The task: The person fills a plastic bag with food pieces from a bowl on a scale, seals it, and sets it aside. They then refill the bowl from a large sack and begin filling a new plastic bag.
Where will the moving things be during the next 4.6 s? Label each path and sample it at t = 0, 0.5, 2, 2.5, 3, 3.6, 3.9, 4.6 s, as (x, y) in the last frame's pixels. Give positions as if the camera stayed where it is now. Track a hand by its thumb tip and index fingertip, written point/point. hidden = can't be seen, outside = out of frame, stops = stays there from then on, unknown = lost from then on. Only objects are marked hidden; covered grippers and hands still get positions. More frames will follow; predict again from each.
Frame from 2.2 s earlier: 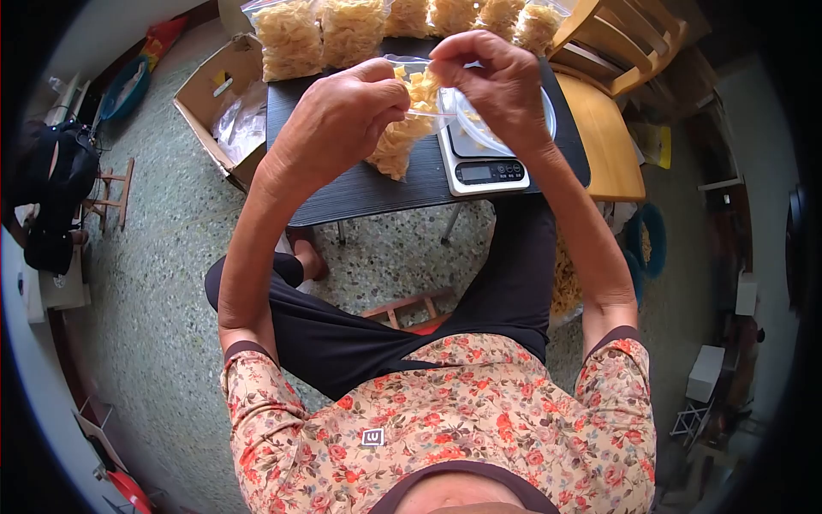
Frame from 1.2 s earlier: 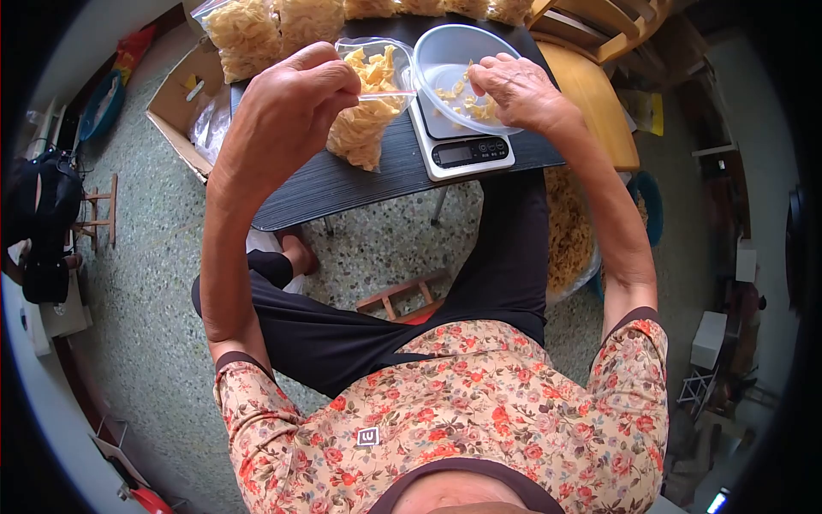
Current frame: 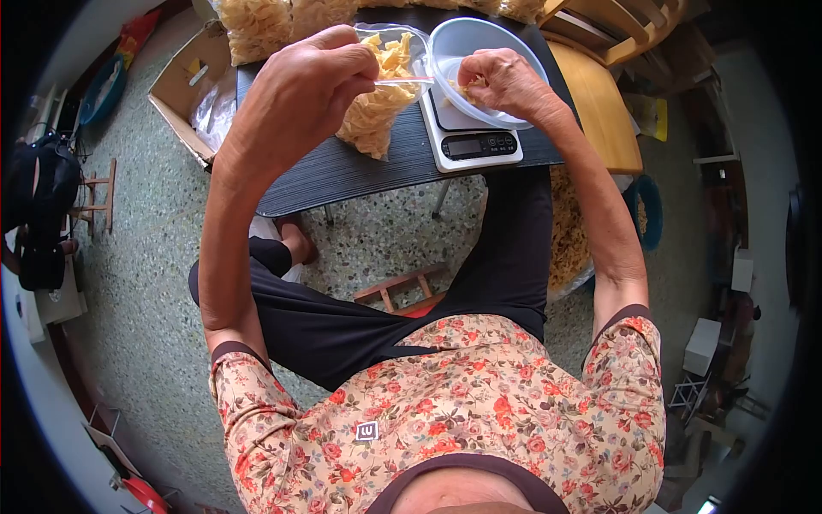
clear zip bag of yellow food pieces: (379, 96) (379, 97) (377, 85) (397, 68) (397, 66) (397, 69) (396, 68) (391, 78)
small bunch of yellow food pieces: (467, 90) (498, 56) hidden hidden hidden hidden hidden hidden
left hand: (372, 80)/(368, 74) (373, 79)/(372, 77) (351, 66)/(351, 61) (371, 64)/(371, 56) (379, 66)/(379, 56) (382, 71)/(385, 60) stops
right hand: (471, 86)/(469, 81) (505, 48)/(500, 43) (433, 72)/(430, 37) (495, 77)/(481, 57) (480, 84)/(470, 66) (460, 88)/(460, 77) (460, 83)/(457, 80) (424, 25)/(427, 14)

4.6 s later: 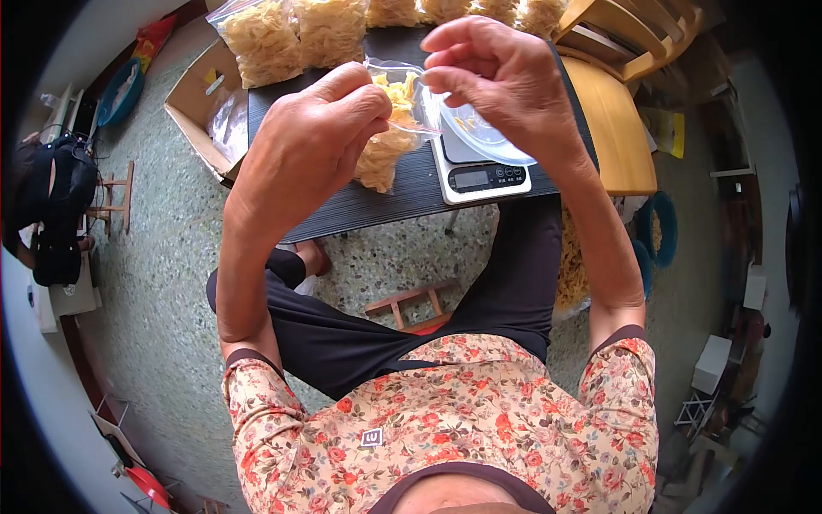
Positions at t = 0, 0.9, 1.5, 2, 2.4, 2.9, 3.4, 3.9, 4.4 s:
clear zip bag of yellow food pieces: (389, 128) (390, 126) (382, 128) (363, 143) (360, 154) (367, 147) (381, 141) (392, 138) (388, 126)
tiny yellow food crumbs: (467, 122) (463, 120) (471, 77) hidden hidden hidden hidden hidden hidden
left hand: (378, 123)/(377, 114) (375, 118)/(374, 108) (368, 117)/(370, 110) (354, 117)/(349, 107) (351, 162)/(359, 119) (367, 161)/(353, 134) (393, 162)/(367, 133) (418, 149)/(366, 149) (382, 113)/(364, 122)
right hand: (422, 70)/(426, 56) (468, 120)/(473, 115) (466, 85)/(467, 87) (385, 111)/(395, 91) (388, 152)/(375, 110) (381, 157)/(391, 128) (556, 192)/(576, 165) (545, 289)/(541, 290) (530, 269)/(527, 272)

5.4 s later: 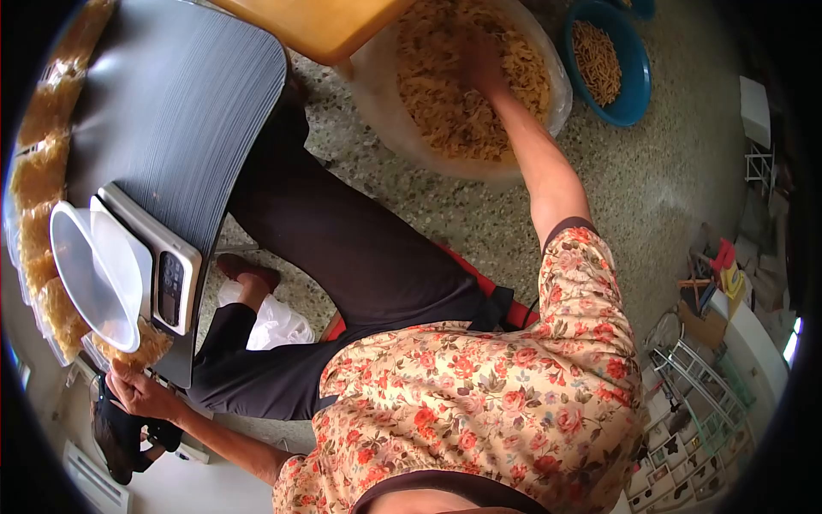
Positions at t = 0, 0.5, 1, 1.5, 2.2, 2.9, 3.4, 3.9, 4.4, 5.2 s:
clear zip bag of yellow food pieces: (132, 350) (138, 348) (140, 348) (138, 349) (140, 349) (139, 350) (134, 350) (131, 341) (128, 333) (134, 327)
large handful of yellow food strips: hidden hidden hidden hidden hidden hidden (484, 104) (505, 86) (567, 50) (79, 240)
left hand: (116, 361)/(115, 356) (113, 356)/(116, 355) (114, 356)/(116, 355) (114, 355)/(119, 357) (115, 358)/(120, 360) (116, 360)/(121, 364) (114, 359)/(119, 360) (115, 349)/(122, 354) (111, 333)/(121, 345) (129, 324)/(133, 332)
right hand: (446, 68)/(454, 26) (446, 108)/(450, 66) (452, 90)/(445, 65) (461, 85)/(461, 58) (444, 97)/(427, 58) (471, 114)/(447, 86) (473, 101)/(484, 76) (500, 86)/(497, 82) (560, 50)/(559, 23) (30, 242)/(29, 200)

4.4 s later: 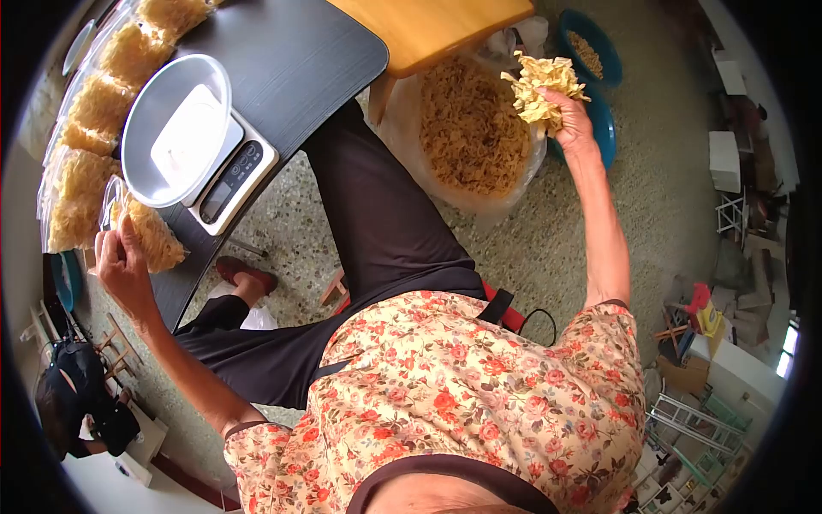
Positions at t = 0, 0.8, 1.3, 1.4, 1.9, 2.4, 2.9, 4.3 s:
clear zip bag of yellow food pieces: (141, 231) (154, 223) (149, 231) (146, 230) (143, 233) (146, 230) (143, 233) (135, 293)
large handful of yellow food strips: (545, 93) (261, 39) (179, 109) (187, 98) (197, 106) (196, 114) stops
left hand: (125, 219)/(126, 242) (153, 214)/(148, 232) (147, 227)/(144, 241) (145, 228)/(142, 240) (149, 236)/(144, 247) (151, 234)/(147, 245) (147, 239)/(143, 238) (129, 311)/(117, 312)
right hand: (540, 89)/(540, 74) (220, 11)/(219, 2) (157, 121)/(138, 84) (164, 120)/(147, 84) (185, 136)/(165, 94) (181, 147)/(160, 80) (183, 105)/(174, 84) (147, 288)/(139, 285)

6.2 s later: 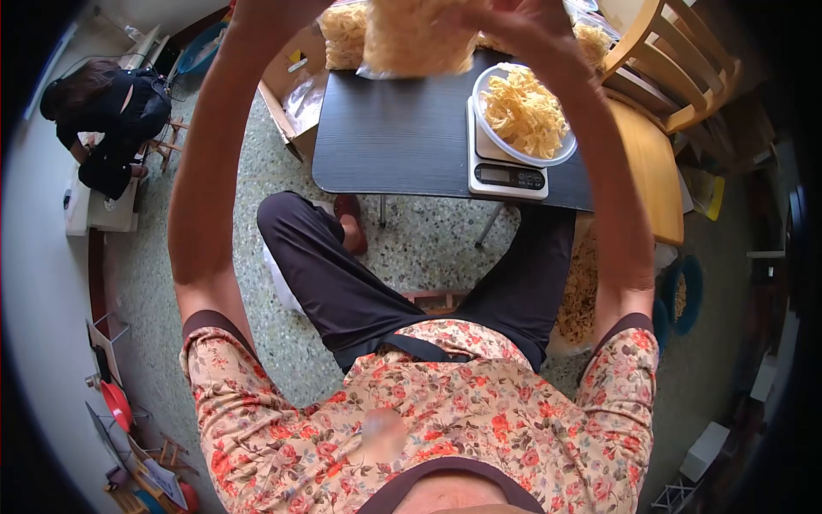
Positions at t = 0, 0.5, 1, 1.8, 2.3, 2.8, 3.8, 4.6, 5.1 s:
clear zip bag of yellow food pieces: (414, 32) hidden hidden (456, 28) (458, 27) hidden hidden hidden hidden

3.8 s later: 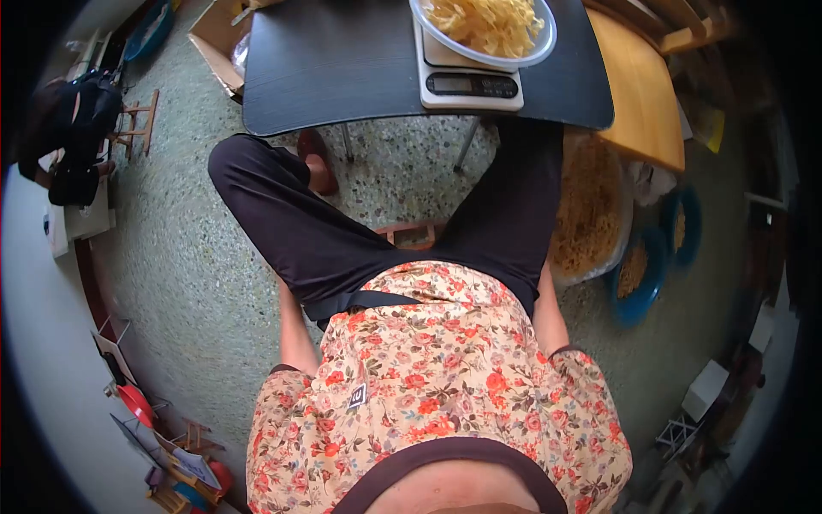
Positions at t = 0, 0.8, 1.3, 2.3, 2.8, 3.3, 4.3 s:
pinch of yellow food strips: hidden hidden hidden (589, 234) (602, 217) (643, 139) outside
right hand: (535, 227)/(533, 230) (536, 232)/(535, 234) (556, 211)/(570, 213) (589, 227)/(590, 225) (610, 220)/(610, 217) (656, 144)/(656, 134) outside

